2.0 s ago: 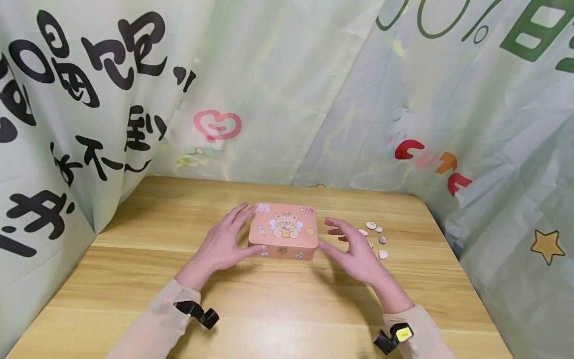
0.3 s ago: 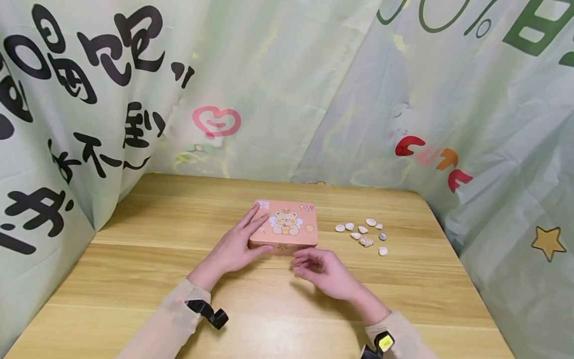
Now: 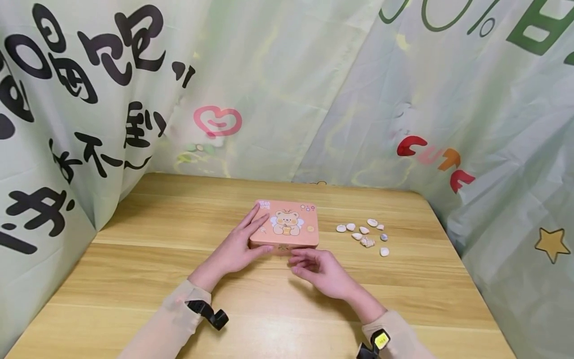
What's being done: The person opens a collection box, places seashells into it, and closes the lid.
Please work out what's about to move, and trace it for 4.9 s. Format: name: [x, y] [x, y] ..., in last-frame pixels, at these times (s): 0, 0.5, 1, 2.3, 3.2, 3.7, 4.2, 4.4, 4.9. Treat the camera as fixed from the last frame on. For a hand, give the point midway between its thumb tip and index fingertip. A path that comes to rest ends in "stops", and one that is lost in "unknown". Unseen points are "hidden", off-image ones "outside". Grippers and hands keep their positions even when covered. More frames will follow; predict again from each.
right hand: [296, 264] [292, 262] [292, 263] [287, 258] [290, 247] [292, 241] [297, 238] [302, 235] [324, 223]

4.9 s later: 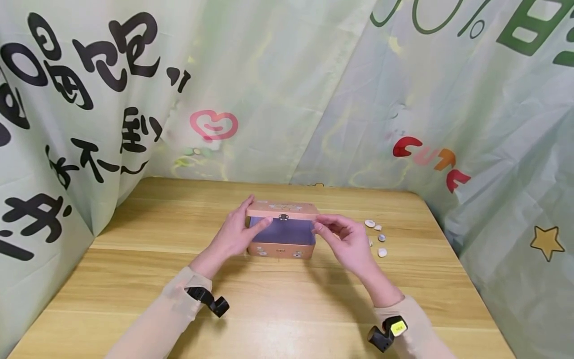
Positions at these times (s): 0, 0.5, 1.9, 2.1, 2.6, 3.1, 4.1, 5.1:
pink tin box with hinged lid: [282, 228] [282, 228] [282, 222] [282, 221] [283, 216] [282, 214] stops
left hand: [265, 205] [266, 202] [265, 194] [268, 192] [266, 186] stops
right hand: [320, 225] [330, 217] [316, 202] [316, 198] [314, 191] [313, 188] stops

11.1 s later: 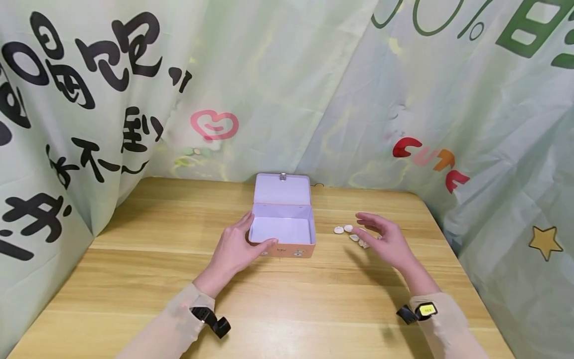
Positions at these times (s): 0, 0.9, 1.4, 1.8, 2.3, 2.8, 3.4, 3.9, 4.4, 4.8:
white seashell: [370, 223] [370, 223] [370, 223] [370, 223] [370, 223] [372, 213] [353, 206] [332, 206] [314, 207] [303, 208]
right hand: [361, 224] [378, 225] [380, 225] [375, 223] [374, 224] [377, 213] [356, 206] [335, 207] [316, 209] [304, 211]

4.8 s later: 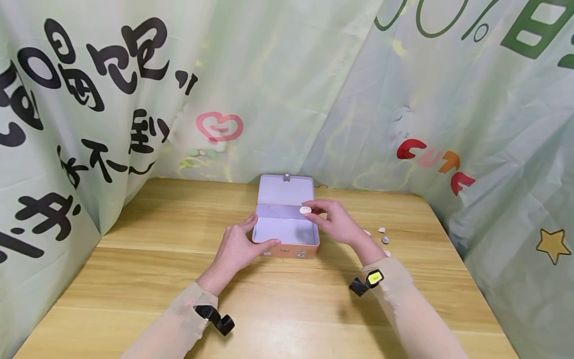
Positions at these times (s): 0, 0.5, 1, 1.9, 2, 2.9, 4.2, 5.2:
white seashell: [306, 209] [293, 214] [285, 217] [287, 227] stops
white seashell: [342, 231] [342, 231] [342, 231] [342, 231] [342, 231] [342, 231] [342, 224] [326, 210]
right hand: [308, 212] [295, 217] [288, 220] [293, 217] [297, 216] [343, 222] [345, 226] [329, 212]

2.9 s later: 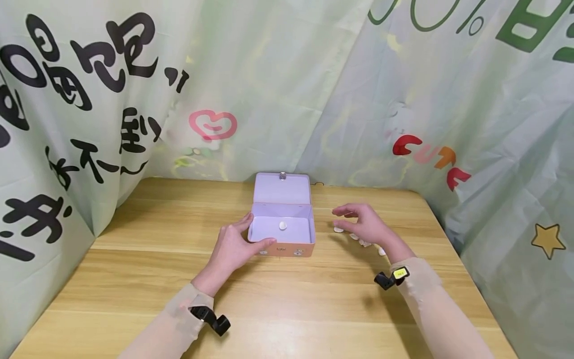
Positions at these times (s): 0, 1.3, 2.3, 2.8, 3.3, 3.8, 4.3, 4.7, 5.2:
white seashell: [338, 229] [339, 221] [322, 208] [311, 205] [297, 207] [287, 214] [281, 220] [277, 221] [277, 231]
right hand: [339, 219] [342, 224] [325, 210] [313, 207] [299, 211] [289, 218] [282, 225] [280, 225] [287, 218]

